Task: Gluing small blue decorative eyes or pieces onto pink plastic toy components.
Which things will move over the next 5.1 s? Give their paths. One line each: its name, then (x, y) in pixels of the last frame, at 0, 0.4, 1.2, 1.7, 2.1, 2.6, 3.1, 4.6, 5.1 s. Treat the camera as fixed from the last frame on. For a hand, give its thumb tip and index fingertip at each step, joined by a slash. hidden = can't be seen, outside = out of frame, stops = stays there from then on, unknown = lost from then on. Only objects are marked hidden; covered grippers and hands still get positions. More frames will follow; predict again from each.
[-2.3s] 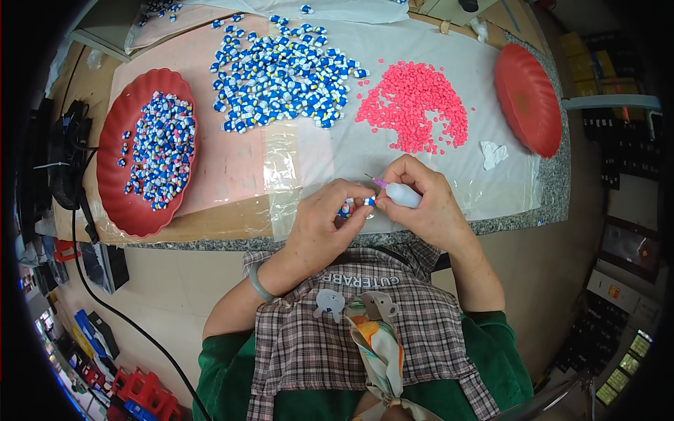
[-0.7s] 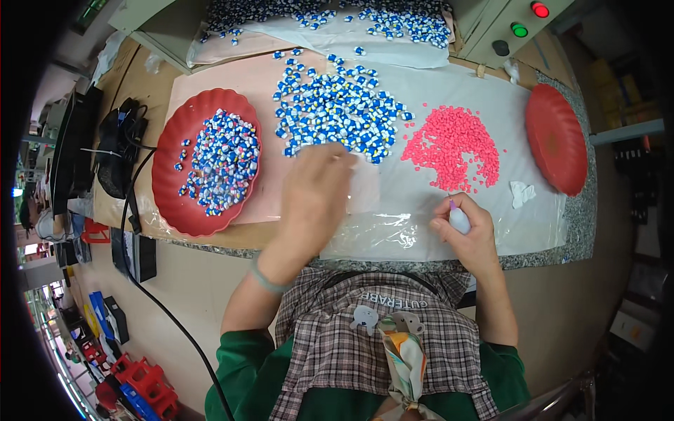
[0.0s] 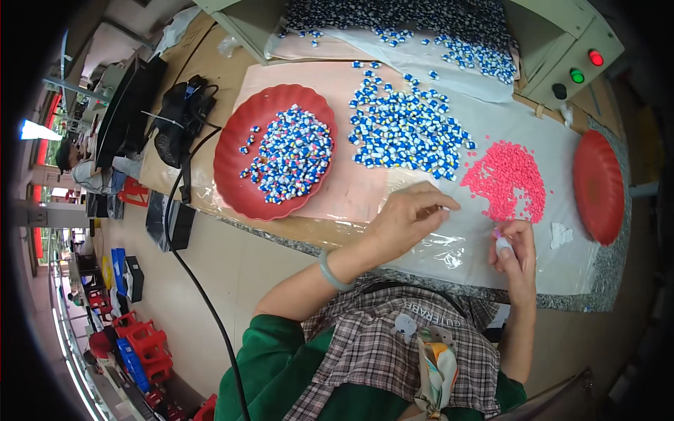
small glue bottle with purple nozzle: (503, 245) (518, 237) (508, 257) (518, 251) (527, 236) (504, 239) (505, 244) (482, 243) (497, 243)
blue and white toy figure: hidden (449, 235) (454, 244) (456, 244) (452, 243) (453, 243) (455, 242) (453, 242) (413, 192)
left hand: (440, 215)/(449, 201) (444, 240)/(452, 228) (448, 251)/(453, 241) (448, 247)/(454, 239) (445, 247)/(452, 238) (448, 248)/(454, 238) (447, 247)/(453, 237) (448, 246)/(453, 236) (434, 201)/(439, 195)
right hand: (498, 247)/(505, 234) (513, 237)/(524, 219) (498, 256)/(519, 229) (515, 250)/(528, 224) (518, 240)/(528, 224) (498, 235)/(502, 228) (485, 241)/(489, 237) (456, 247)/(464, 243) (476, 244)/(480, 244)

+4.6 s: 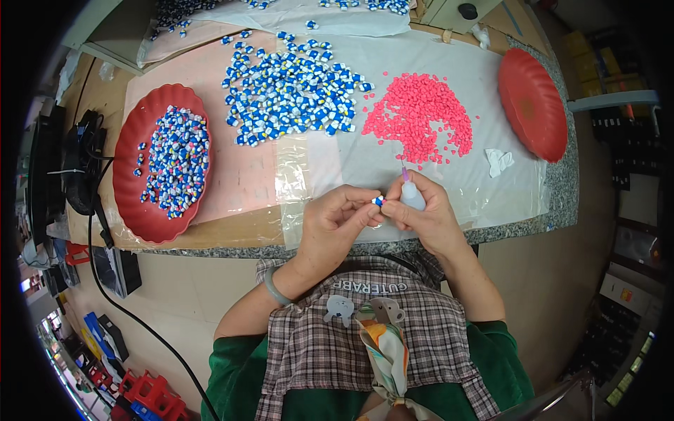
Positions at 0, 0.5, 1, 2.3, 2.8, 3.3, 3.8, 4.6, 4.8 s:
small glue bottle with purple nozzle: (412, 195) (429, 191) (431, 193) (454, 197) (446, 204) (441, 206) (464, 177) (430, 173) (429, 174)
blue and white toy figure: (378, 201) (317, 159) hidden (346, 204) stops
left hand: (373, 207)/(377, 194) (344, 161)/(348, 154) (337, 141)/(344, 131) (371, 200)/(375, 183) (373, 203)/(376, 187) stops
right hand: (383, 206)/(392, 200) (405, 198)/(411, 196) (407, 199)/(413, 198) (452, 196)/(460, 160) (431, 208)/(453, 171) (424, 209)/(449, 171) (447, 180)/(456, 164) (427, 174)/(430, 164) (427, 176)/(429, 163)

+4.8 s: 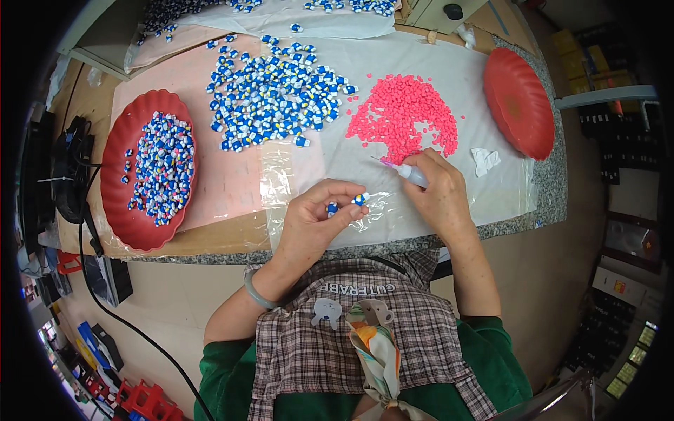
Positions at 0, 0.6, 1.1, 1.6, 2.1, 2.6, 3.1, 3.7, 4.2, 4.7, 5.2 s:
small glue bottle with purple nozzle: (413, 175) (416, 193) (397, 199) (408, 191) (419, 193) (446, 178) (441, 189) (429, 208) (445, 198) (426, 177) (414, 166)
blue and white toy figure: (360, 199) (367, 199) (368, 208) (332, 186) (334, 192) (337, 198) (339, 204) stops
blue and white toy figure: (302, 141) (302, 141) (302, 141) (302, 141) (302, 142) (334, 178) (362, 197) stops
left hand: (357, 208)/(360, 188) (363, 210)/(365, 195) (364, 214)/(372, 199) (327, 184)/(340, 180) (299, 150)/(300, 138) (325, 169)/(334, 173) (360, 206)/(364, 188) (362, 215)/(366, 193) (360, 210)/(366, 191) stops
right hand: (411, 176)/(412, 164) (388, 203)/(396, 196) (377, 209)/(384, 193) (380, 198)/(389, 179) (395, 197)/(401, 186) (446, 176)/(443, 160) (446, 181)/(444, 156) (420, 206)/(431, 174) (434, 200)/(444, 177) (413, 174)/(421, 165) (411, 165)/(415, 155)

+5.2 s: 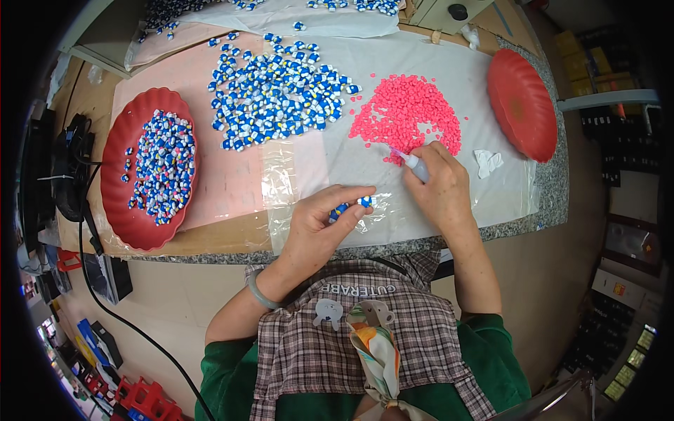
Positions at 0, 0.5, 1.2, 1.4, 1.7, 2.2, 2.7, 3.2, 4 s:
small glue bottle with purple nozzle: (417, 167) (408, 194) (398, 196) (401, 194) (419, 191) (422, 194) (430, 186) (447, 184) (425, 207)
left hand: (360, 211)/(371, 192) (363, 212)/(368, 195) (364, 211)/(367, 197) (359, 205)/(362, 195) (321, 163)/(327, 161) (321, 139)/(321, 123) (328, 162)/(324, 150) (353, 196)/(362, 186) (355, 211)/(362, 194)
right hand: (414, 167)/(417, 156) (385, 207)/(388, 204) (376, 202)/(381, 201) (374, 201)/(381, 199) (391, 197)/(398, 194) (396, 199)/(402, 197) (421, 192)/(424, 171) (437, 185)/(443, 159) (409, 213)/(429, 172)

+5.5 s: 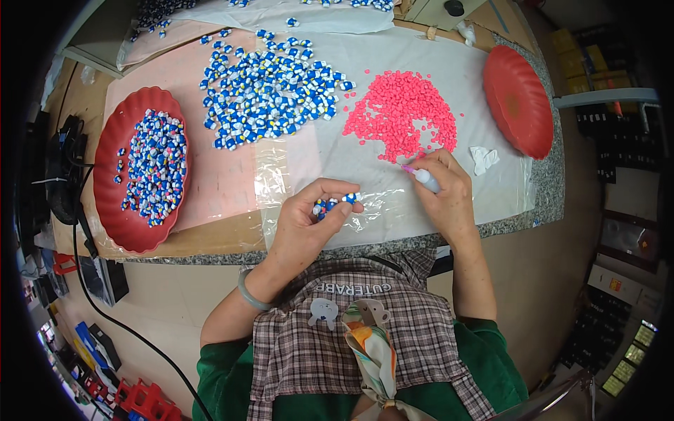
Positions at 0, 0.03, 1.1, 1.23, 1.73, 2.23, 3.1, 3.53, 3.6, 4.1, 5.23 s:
small glue bottle with purple nozzle: (425, 179) (425, 179) (414, 198) (407, 203) (398, 202) (398, 193) (419, 193) (422, 192) (419, 188) (433, 188) (429, 203)
blue and white toy figure: (352, 198) (351, 198) (360, 202) (361, 204) (365, 210) (356, 199) hidden hidden hidden hidden hidden
blue and white toy figure: hidden hidden hidden hidden hidden hidden hidden (322, 142) (321, 155) (356, 194) (361, 196)
left hand: (348, 205)/(354, 190) (348, 205)/(354, 190) (357, 211)/(363, 195) (358, 209)/(365, 193) (363, 216)/(373, 198) (354, 210)/(361, 195) (337, 132)/(323, 128) (335, 154)/(337, 147) (337, 164)/(343, 158) (352, 201)/(356, 186) (357, 206)/(360, 191)
right hand: (420, 178)/(417, 165) (420, 178)/(417, 164) (383, 206)/(381, 192) (377, 210)/(381, 187) (374, 211)/(381, 186) (366, 200)/(378, 173) (391, 194)/(395, 191) (402, 195)/(408, 170) (408, 194)/(411, 170) (419, 191)/(434, 159) (421, 207)/(438, 172)

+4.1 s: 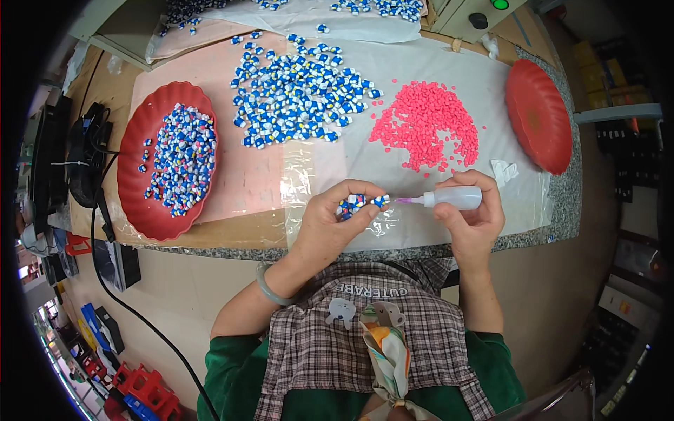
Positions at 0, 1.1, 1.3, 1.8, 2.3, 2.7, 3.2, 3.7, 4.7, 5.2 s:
small glue bottle with purple nozzle: (454, 198) (450, 213) (470, 202) (448, 187) (471, 187) (444, 185) (448, 183) (423, 200) (424, 197) (436, 193)
left hand: (375, 206)/(380, 192) (380, 212)/(384, 197) (380, 211)/(384, 196) (376, 211)/(381, 198) (379, 213)/(383, 198) (380, 213)/(383, 198) (381, 214)/(384, 197) (383, 216)/(383, 199) (374, 214)/(378, 195) (285, 150)/(307, 163)
right hand: (441, 200)/(457, 170) (443, 216)/(460, 183) (464, 201)/(475, 177) (432, 186)/(441, 178) (443, 183)/(445, 169) (430, 181)/(437, 172) (429, 179)/(436, 178) (396, 207)/(401, 209) (402, 204)/(406, 192) (446, 187)/(420, 165)

